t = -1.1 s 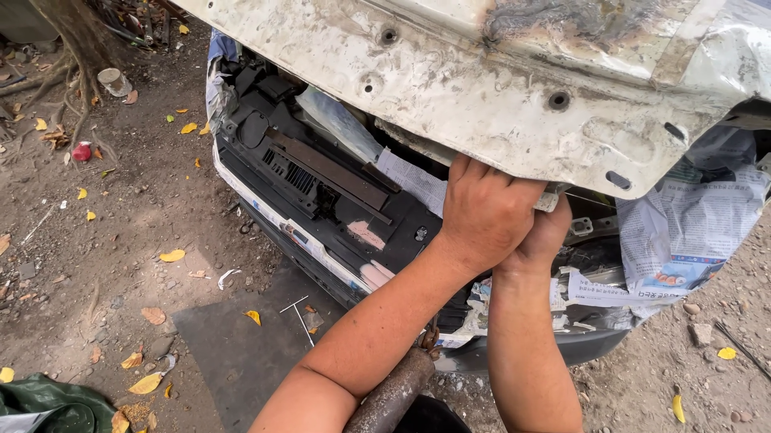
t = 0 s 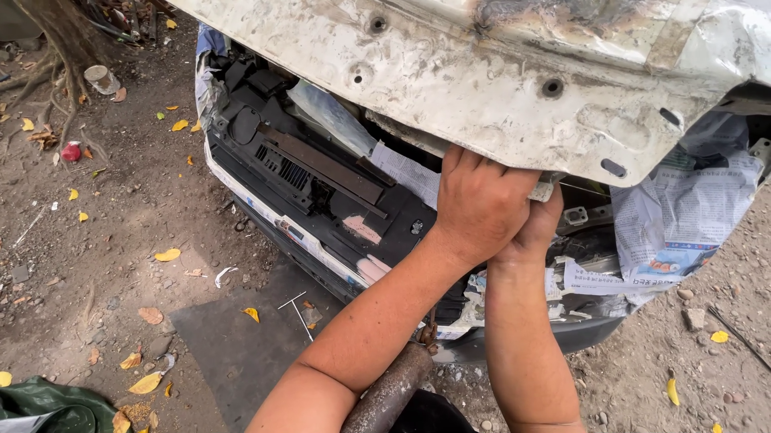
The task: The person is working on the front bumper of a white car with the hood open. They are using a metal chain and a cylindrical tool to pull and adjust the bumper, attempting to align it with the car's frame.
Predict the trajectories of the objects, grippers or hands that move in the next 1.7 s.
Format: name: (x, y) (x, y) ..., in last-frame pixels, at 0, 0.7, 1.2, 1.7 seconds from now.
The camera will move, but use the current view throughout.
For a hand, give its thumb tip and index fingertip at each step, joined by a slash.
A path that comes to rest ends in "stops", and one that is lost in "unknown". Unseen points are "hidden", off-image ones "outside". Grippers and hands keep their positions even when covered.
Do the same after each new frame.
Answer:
rusty cylindrical metal tool: (390, 392) (390, 392) (390, 392) (408, 405)
rusty metal chain: (430, 325) (463, 307) (483, 308) (488, 316)
left hand: (529, 173)/(548, 144) (512, 189)/(535, 155) (503, 192)/(530, 153) (507, 176)/(535, 138)
right hand: (551, 166)/(523, 144) (545, 170)/(522, 148) (485, 272)/(475, 251) (460, 389)/(407, 372)

